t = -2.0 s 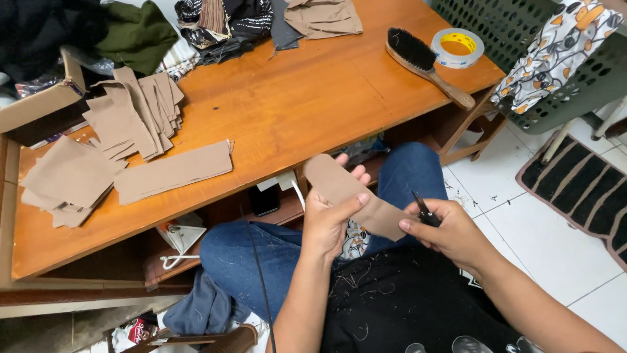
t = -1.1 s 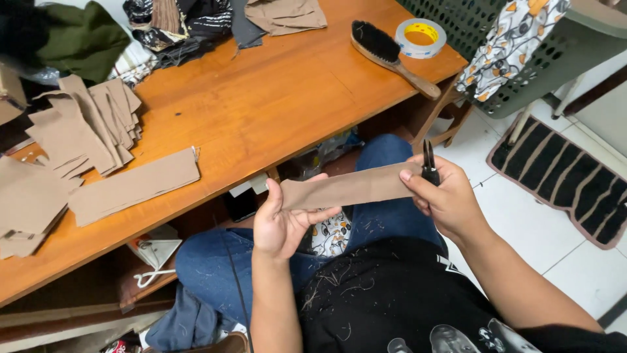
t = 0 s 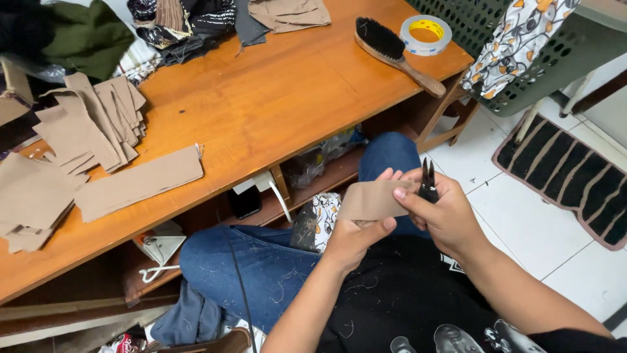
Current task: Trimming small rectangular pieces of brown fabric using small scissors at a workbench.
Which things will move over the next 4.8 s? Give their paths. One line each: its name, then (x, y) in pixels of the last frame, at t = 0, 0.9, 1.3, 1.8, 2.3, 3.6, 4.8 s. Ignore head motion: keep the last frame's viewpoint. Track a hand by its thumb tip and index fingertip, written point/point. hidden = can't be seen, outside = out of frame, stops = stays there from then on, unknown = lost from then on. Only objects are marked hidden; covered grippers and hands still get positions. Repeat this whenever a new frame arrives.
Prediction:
brown fabric strip: (370, 200) (334, 213) (333, 211) (335, 212) (338, 211) (339, 211) (343, 217)
small black thread snips: (428, 184) (388, 235) (384, 235) (383, 237) (382, 231) (382, 231) (395, 228)
left hand: (395, 220)/(384, 171) (355, 208)/(334, 180) (352, 211)/(328, 180) (354, 208)/(338, 179) (356, 209)/(339, 180) (357, 209)/(343, 183) (364, 213)/(355, 183)
right hand: (396, 192)/(400, 183) (391, 214)/(382, 243) (387, 214)/(378, 244) (386, 215)/(378, 246) (387, 213)/(378, 245) (383, 213)/(381, 245) (397, 202)/(389, 238)

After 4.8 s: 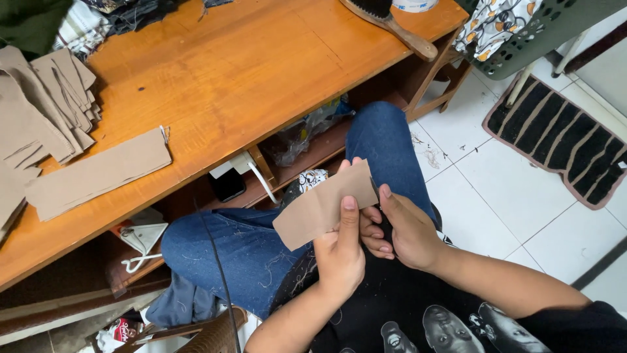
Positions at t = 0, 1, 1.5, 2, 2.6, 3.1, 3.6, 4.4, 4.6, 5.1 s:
brown fabric strip: (325, 205) (332, 200) (332, 204) (335, 202) (338, 199) (338, 203) (338, 204) (336, 205) (335, 206) (341, 204)
small black thread snips: (383, 213) (381, 215) (386, 212) (385, 209) (385, 210) (386, 210) (386, 209) (386, 209) (386, 209) (387, 201)
left hand: (348, 201)/(338, 166) (345, 200)/(343, 166) (350, 199)/(347, 165) (352, 200)/(350, 169) stops
right hand: (384, 185)/(377, 223) (382, 187)/(378, 225) (386, 180)/(377, 218) (389, 178)/(380, 215) (386, 181)/(381, 221) (388, 179)/(381, 217) (388, 176)/(367, 217) (386, 178)/(370, 221) (387, 178)/(372, 222) (389, 174)/(361, 207)

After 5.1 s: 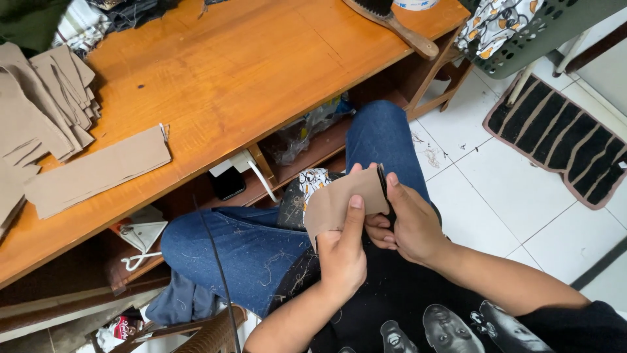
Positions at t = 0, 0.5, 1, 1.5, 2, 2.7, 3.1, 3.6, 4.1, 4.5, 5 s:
brown fabric strip: (341, 202) (337, 204) (336, 204) (339, 202) (339, 205) (341, 201) (341, 200) (320, 163) (305, 168) (300, 158) (283, 128)
small black thread snips: (388, 199) (389, 204) (389, 210) (387, 211) (393, 209) (389, 204) (389, 203) (363, 168) (341, 174) (372, 169) (418, 162)
left hand: (357, 200)/(354, 168) (358, 200)/(354, 168) (359, 199)/(353, 166) (358, 199)/(355, 166) (359, 200)/(356, 166) (364, 201)/(361, 167) (362, 200)/(360, 167) (329, 169)/(320, 132) (320, 150)/(321, 166) (332, 139)/(334, 146) (305, 152)/(296, 57)
right hand: (390, 172)/(361, 205) (390, 174)/(368, 213) (390, 176)/(382, 215) (390, 177)/(382, 215) (389, 173)/(383, 223) (388, 168)/(380, 218) (388, 166)/(378, 214) (364, 145)/(360, 167) (337, 179)/(334, 160) (360, 174)/(353, 157) (405, 164)/(403, 149)

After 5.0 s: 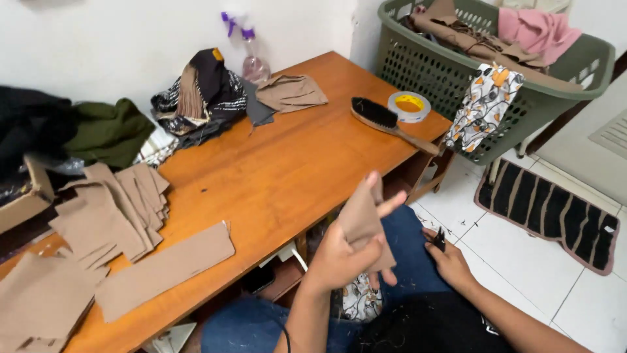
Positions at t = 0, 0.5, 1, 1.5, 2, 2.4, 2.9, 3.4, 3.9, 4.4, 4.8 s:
brown fabric strip: (363, 221) (383, 228) (376, 236) (372, 235) (378, 242) (408, 224) (400, 238) (421, 225) (406, 222) (409, 223) (411, 225)
small black thread snips: (440, 240) (460, 240) (463, 258) (454, 266) (444, 247) (479, 228) (469, 253) (484, 214) (491, 234) (460, 216) (451, 215)
left hand: (383, 238)/(369, 171) (407, 240)/(372, 173) (355, 197)/(363, 176) (345, 182)/(360, 168) (351, 186)/(365, 171) (396, 214)/(393, 191) (381, 195)/(401, 184) (388, 200)/(429, 211) (407, 213)/(422, 203) (436, 248)/(418, 187) (435, 252)/(413, 184)
right hand: (429, 243)/(423, 230) (402, 255)/(436, 255) (414, 276)/(447, 281) (408, 284)/(440, 284) (402, 269)/(430, 268) (419, 230)/(455, 239) (417, 257)/(450, 265) (427, 217)/(462, 226) (490, 212)/(462, 245) (419, 231)/(429, 211) (415, 221)/(420, 224)

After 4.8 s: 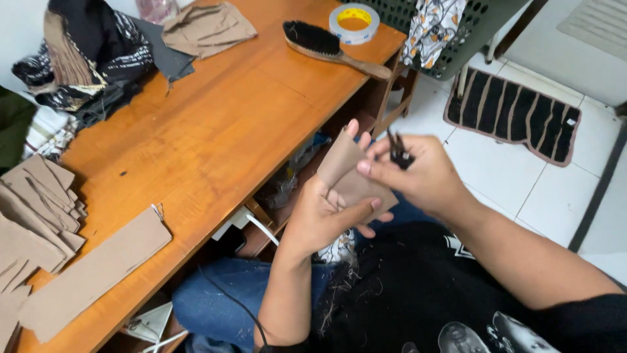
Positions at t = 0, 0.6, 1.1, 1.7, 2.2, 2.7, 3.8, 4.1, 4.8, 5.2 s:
brown fabric strip: (353, 175) (329, 168) (332, 164) (323, 149) (334, 142) (306, 140) (301, 163) (309, 163) (353, 170) (340, 171)
small black thread snips: (399, 153) (406, 170) (401, 181) (410, 170) (412, 161) (404, 174) (407, 186) (416, 198) (422, 184) (428, 191)
left hand: (380, 203)/(348, 123) (326, 159)/(323, 122) (286, 140)/(322, 117) (334, 165)/(318, 127) (354, 178)/(333, 134) (358, 174)/(320, 137) (235, 141)/(243, 102) (244, 136)/(246, 97) (323, 192)/(370, 140) (370, 165)/(369, 159)
right hand: (359, 168)/(364, 170) (372, 178)/(371, 187) (374, 196)/(374, 202) (384, 181)/(381, 183) (383, 169)/(381, 169) (370, 187)/(371, 180) (374, 191)/(389, 198) (380, 198)/(400, 211) (390, 179)/(404, 192) (384, 191)/(396, 178)

